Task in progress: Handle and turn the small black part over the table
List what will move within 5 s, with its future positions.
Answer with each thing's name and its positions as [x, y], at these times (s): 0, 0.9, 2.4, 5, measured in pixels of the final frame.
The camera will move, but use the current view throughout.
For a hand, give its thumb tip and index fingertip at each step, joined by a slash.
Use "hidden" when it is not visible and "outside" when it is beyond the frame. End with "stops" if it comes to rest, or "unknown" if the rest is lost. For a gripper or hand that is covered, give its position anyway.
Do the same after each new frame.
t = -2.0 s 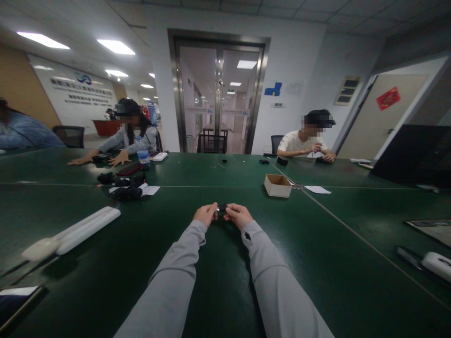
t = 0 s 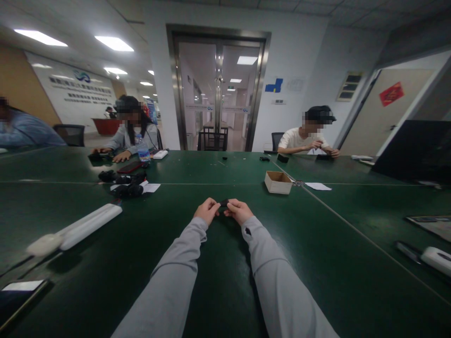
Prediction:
left hand: [218, 202]/[218, 209] [219, 202]/[218, 208] [220, 201]/[216, 201] [144, 233]/[137, 215]
right hand: [225, 204]/[225, 204] [224, 204]/[226, 204] [222, 205]/[224, 204] [222, 215]/[224, 210]

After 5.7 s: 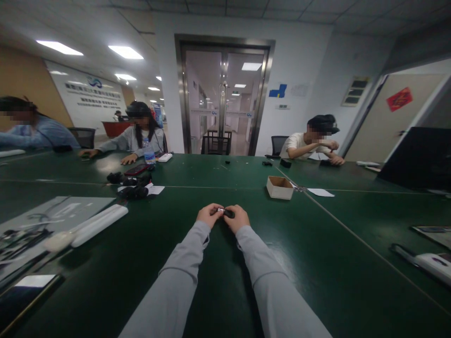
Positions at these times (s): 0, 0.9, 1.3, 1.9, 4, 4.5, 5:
right hand: [225, 216]/[224, 211] [227, 214]/[228, 205] [226, 215]/[227, 206] [227, 210]/[227, 205] stops

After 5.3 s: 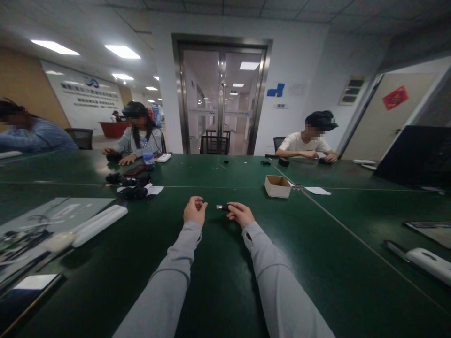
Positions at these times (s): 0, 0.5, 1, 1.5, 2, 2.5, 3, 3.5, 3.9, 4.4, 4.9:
left hand: [206, 202]/[203, 198] [210, 206]/[213, 207] [212, 202]/[211, 211] [213, 202]/[211, 212] [212, 205]/[213, 203] stops
right hand: [228, 206]/[228, 204] [220, 208]/[222, 204] stops

